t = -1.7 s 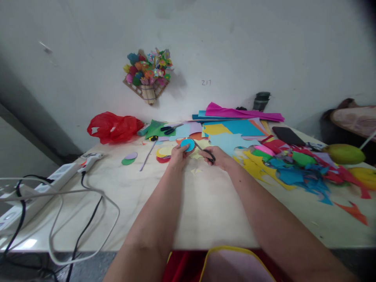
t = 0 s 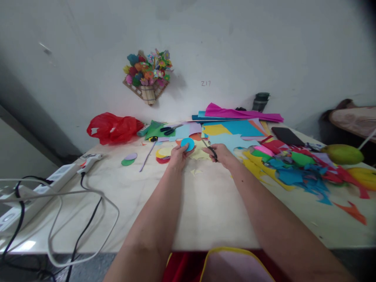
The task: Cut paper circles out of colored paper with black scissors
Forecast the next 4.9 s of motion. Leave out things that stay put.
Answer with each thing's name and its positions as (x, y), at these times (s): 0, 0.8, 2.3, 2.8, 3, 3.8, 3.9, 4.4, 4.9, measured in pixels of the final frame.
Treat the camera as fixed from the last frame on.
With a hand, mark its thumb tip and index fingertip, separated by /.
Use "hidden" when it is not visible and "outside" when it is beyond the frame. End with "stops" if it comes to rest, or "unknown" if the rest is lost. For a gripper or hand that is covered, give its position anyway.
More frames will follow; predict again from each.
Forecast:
black-handled scissors: (211, 150) (221, 147) (225, 153) stops
blue paper circle: (187, 144) (192, 146) (176, 139) (185, 143) (190, 143) (191, 142) (191, 143) (192, 143) (195, 146)
left hand: (190, 144)/(189, 143) (191, 142)/(193, 145) (176, 137)/(178, 139) (185, 138)/(183, 144) (189, 140)/(186, 146) (189, 140)/(188, 145) (189, 140)/(188, 145) (189, 140)/(189, 146) (193, 142)/(191, 149)
right hand: (199, 150)/(207, 152) (219, 153)/(222, 153) (185, 149)/(182, 141) (196, 151)/(193, 145) (198, 148)/(196, 146) (199, 149)/(197, 141) stops

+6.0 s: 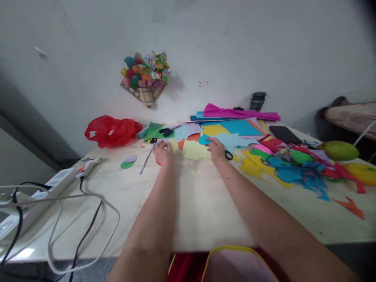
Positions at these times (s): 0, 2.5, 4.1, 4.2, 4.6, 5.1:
blue paper circle: (205, 140) (214, 141) hidden (201, 147) (211, 139) (208, 142)
pale yellow paper sheet: (196, 150) (198, 137) (197, 142) (195, 144) (200, 145) (197, 143)
left hand: (169, 143)/(170, 146) (194, 145)/(192, 145) (190, 140)/(188, 146) (194, 143)/(189, 147) (195, 146)/(187, 148) unknown
right hand: (210, 143)/(204, 139) (216, 139)/(216, 136) unknown

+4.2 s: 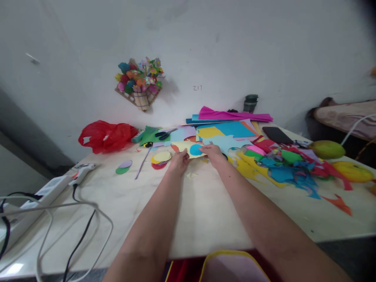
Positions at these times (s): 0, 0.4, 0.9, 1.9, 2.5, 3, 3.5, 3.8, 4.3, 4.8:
blue paper circle: (196, 150) (206, 142) (203, 145) (202, 143) (195, 150) (193, 148) (197, 150) stops
pale yellow paper sheet: (188, 148) (191, 149) (189, 147) (185, 144) (188, 144) (185, 141) (189, 139) stops
right hand: (198, 148)/(202, 147) (209, 141)/(210, 141) (205, 144)/(208, 143) (204, 142)/(206, 142) (197, 149)/(200, 148) (201, 140)/(201, 146) unknown

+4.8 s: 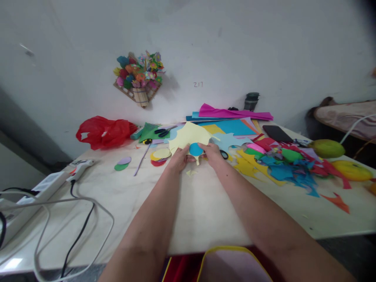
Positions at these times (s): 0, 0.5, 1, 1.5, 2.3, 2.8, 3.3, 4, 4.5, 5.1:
black-handled scissors: (223, 154) (223, 154) (223, 154) (223, 154) (223, 154) (223, 154) (223, 154) (214, 147) (212, 149) (207, 151)
blue paper circle: (196, 149) (196, 149) (196, 149) (195, 148) (194, 146) (193, 146) (190, 145) (186, 144) stops
pale yellow paper sheet: (189, 137) (190, 137) (190, 137) (188, 134) (190, 132) (189, 133) (184, 134) (177, 135) stops
right hand: (198, 143)/(201, 146) (198, 143)/(201, 146) (198, 143)/(202, 146) (195, 144)/(202, 149) (194, 141)/(201, 147) (194, 142)/(201, 148) (203, 140)/(203, 145) (215, 153)/(215, 149) (209, 151)/(208, 149) (200, 153)/(208, 155)

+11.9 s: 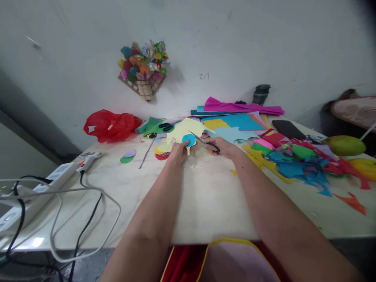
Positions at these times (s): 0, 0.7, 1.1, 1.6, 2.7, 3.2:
right hand: (202, 145)/(209, 143) (201, 145)/(205, 148) stops

